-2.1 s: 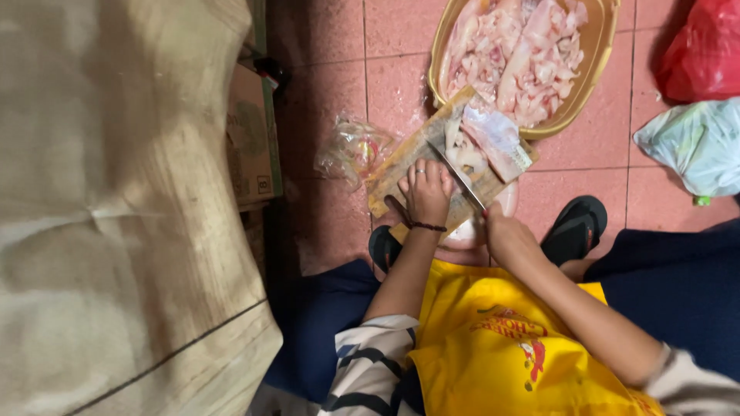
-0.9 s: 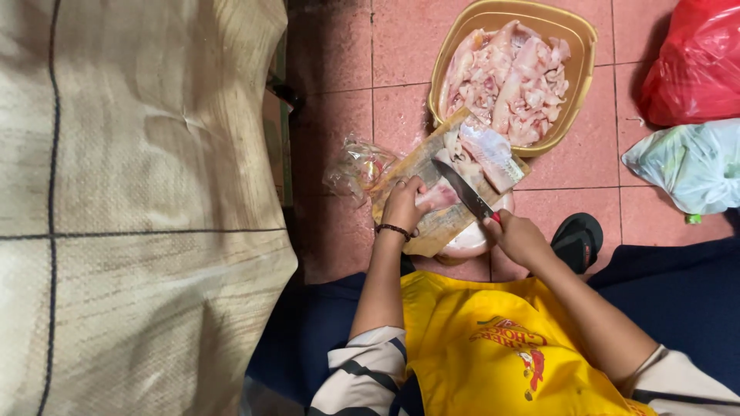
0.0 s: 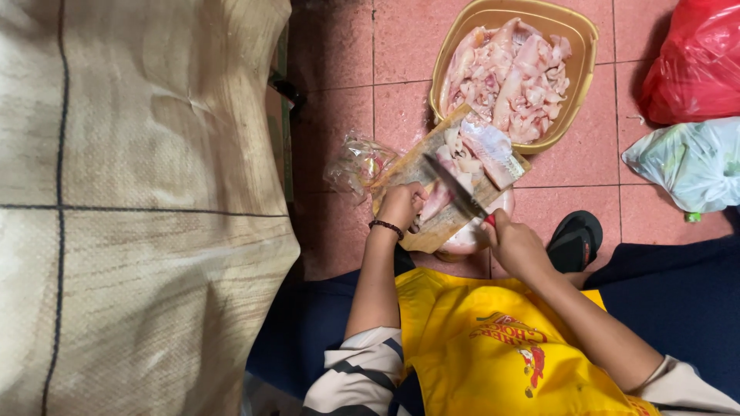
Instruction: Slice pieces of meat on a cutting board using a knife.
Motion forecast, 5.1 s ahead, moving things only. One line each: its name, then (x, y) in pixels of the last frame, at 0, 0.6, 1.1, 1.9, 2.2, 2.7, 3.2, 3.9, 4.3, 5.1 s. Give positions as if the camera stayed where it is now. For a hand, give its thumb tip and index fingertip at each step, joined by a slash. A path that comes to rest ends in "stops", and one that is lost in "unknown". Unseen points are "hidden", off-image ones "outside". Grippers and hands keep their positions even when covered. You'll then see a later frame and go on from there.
red-handled knife: (465, 196) (449, 202) (462, 193) (467, 199) (455, 182) (450, 179) (467, 191) (473, 208) (468, 208) (449, 181)
pink piece of meat: (435, 202) (431, 204) (435, 196) (451, 191) (451, 193) (451, 192) (452, 192) (452, 197) (451, 195) (448, 190)
left hand: (418, 204)/(422, 203) (413, 208)/(415, 206) (431, 189)/(416, 184) (451, 185)/(447, 184) (451, 182)/(447, 182) (450, 184)/(447, 181) (449, 183)/(444, 182) stops
right hand: (484, 228)/(496, 230) (470, 229)/(479, 229) (482, 223)/(490, 224) (493, 235)/(496, 235) (480, 216)/(478, 214) (472, 209)/(476, 212) (489, 214)/(493, 221) (499, 246)/(504, 243) (489, 246)/(495, 239) (470, 211)/(472, 213)

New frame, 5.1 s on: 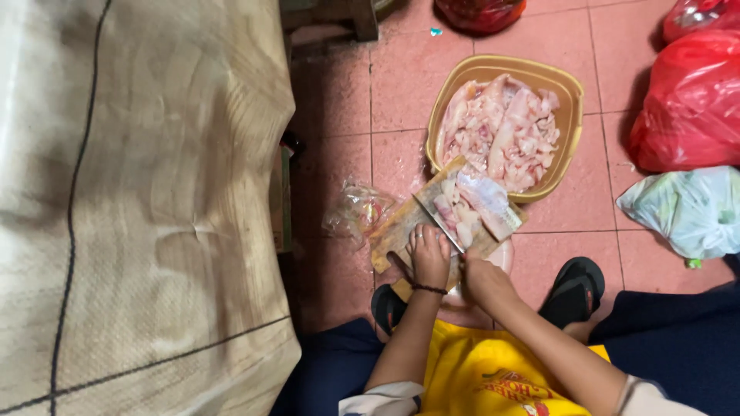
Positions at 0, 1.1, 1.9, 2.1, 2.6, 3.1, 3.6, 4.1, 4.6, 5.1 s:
red-handled knife: (447, 235) (463, 262) (456, 254) (462, 254) (472, 266) (472, 263) (469, 263) (472, 261) (463, 255) (456, 252)
pink piece of meat: (446, 244) (446, 253) (441, 247) (440, 245) (440, 245) (436, 245) (436, 246) (434, 246) (431, 240) (433, 241)
left hand: (445, 237)/(440, 235) (440, 244)/(435, 244) (441, 243)/(434, 239) (438, 243)/(429, 232) (436, 231)/(431, 228) (425, 231)/(423, 225) (427, 230)/(423, 226) (420, 241)/(417, 229) (433, 241)/(425, 230) (434, 239)/(431, 230)
right hand: (468, 266)/(471, 267) (486, 294)/(494, 298) (476, 290)/(482, 275) (489, 287)/(493, 281) (494, 304)/(503, 300) (500, 308)/(503, 293) (502, 305)/(499, 292) (504, 294)/(504, 287) (485, 288)/(491, 289) (480, 289)/(483, 287)

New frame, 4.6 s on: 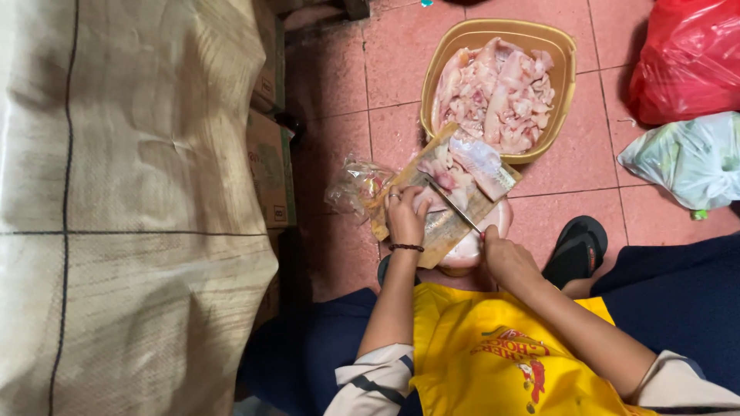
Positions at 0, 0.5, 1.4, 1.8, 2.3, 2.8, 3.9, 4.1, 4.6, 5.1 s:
red-handled knife: (461, 213) (453, 209) (451, 213) (456, 212) (434, 195) (455, 207) (464, 225) (466, 215) (500, 237) (469, 227)
pink piece of meat: (429, 201) (431, 203) (432, 202) (433, 202) (431, 204) (432, 202) (425, 207) (422, 214) (417, 217) (429, 208)
left hand: (432, 202)/(422, 192) (433, 201)/(429, 192) (432, 200)/(424, 191) (430, 201)/(425, 193) (429, 200)/(423, 194) (428, 201)/(421, 195) (430, 207)/(416, 200) (429, 221)/(417, 214) (392, 214)/(398, 209) (438, 218)/(428, 205)
right hand: (485, 242)/(491, 244) (479, 242)/(482, 242) (480, 250)/(481, 242) (483, 251)/(487, 241) (459, 223)/(460, 219) (480, 245)/(485, 241) (495, 261)/(496, 245) (485, 243)/(495, 242) (540, 253)/(546, 249) (496, 257)/(502, 255)

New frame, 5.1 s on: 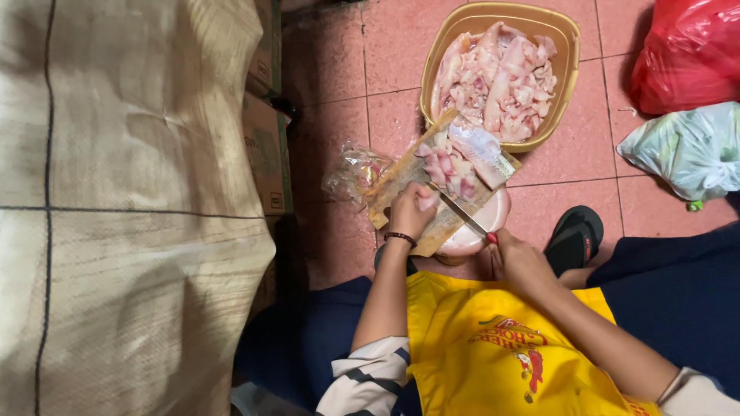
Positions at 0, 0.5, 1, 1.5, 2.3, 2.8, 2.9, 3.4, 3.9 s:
right hand: (494, 248)/(499, 247) (489, 250)/(494, 244) (487, 248)/(488, 246) (480, 257)/(486, 253) (489, 253)/(492, 251) (480, 254)/(484, 249) (499, 270)/(498, 265) (481, 256)/(494, 252) (493, 274)/(493, 261)

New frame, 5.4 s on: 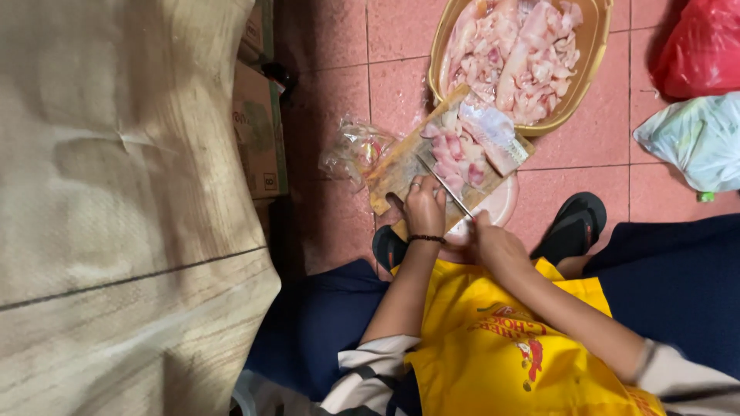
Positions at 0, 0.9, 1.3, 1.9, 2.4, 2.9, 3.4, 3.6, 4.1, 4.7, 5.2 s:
red-handled knife: (452, 194) (465, 222) (463, 216) (464, 215) (457, 213) (455, 212) (451, 202) (457, 203) (458, 208) (444, 192) (449, 206)
pink piece of meat: (438, 193) (444, 192) (442, 194) (426, 190) stops
left hand: (443, 192)/(438, 187) (445, 197)/(437, 188) (439, 197)/(435, 191) (435, 198)/(424, 180) (429, 192)/(424, 186) (432, 192)/(427, 186) (432, 189)/(428, 187) (429, 190)/(426, 186) (434, 190)/(429, 185) (431, 188)/(425, 183) (427, 189)/(420, 183)
right hand: (475, 241)/(483, 218) (480, 251)/(487, 247) (480, 246)/(488, 244) (481, 245)/(493, 242) (480, 252)/(485, 250) (481, 246)/(483, 249) (476, 239)/(482, 239) (481, 235)/(488, 239) (479, 247)/(487, 245) (469, 234)/(473, 220) (471, 246)/(476, 232)

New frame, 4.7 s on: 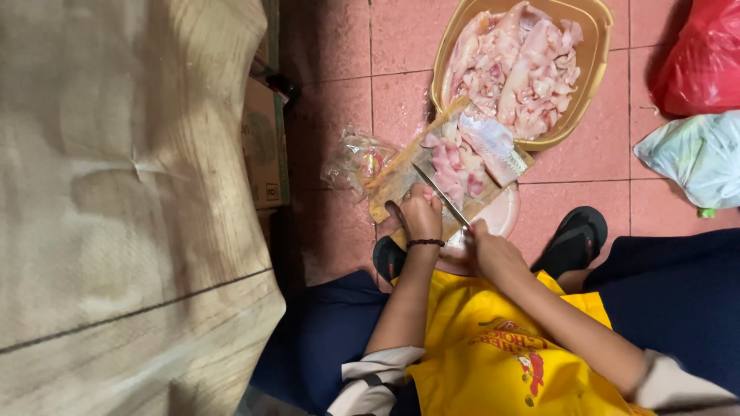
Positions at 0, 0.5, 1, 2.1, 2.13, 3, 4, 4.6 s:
red-handled knife: (449, 205) (454, 217) (558, 212) (699, 137) (698, 137) (699, 136) (677, 148) (488, 208)
pink piece of meat: (434, 196) (430, 197) (448, 187) hidden hidden hidden hidden hidden
fillet with silvery skin: (491, 146) (491, 146) (491, 146) (491, 146) (491, 146) (491, 146) (488, 172) (454, 184)
bunch of chopped meat pieces: (456, 164) (456, 164) (453, 167) (429, 169) (430, 165) (502, 87) stops
left hand: (436, 200)/(430, 195) (433, 200)/(425, 194) (463, 193)/(443, 168) (447, 159)/(439, 148) (448, 154)/(439, 143) (439, 199)/(438, 194) (475, 176)/(477, 173) (447, 175)/(432, 141)
right hand: (474, 247)/(478, 233) (476, 258)/(480, 244) (596, 246)/(592, 244) (716, 181)/(719, 196) (716, 181)/(720, 194) (718, 182)/(726, 187) (702, 191)/(714, 192) (506, 251)/(512, 246)

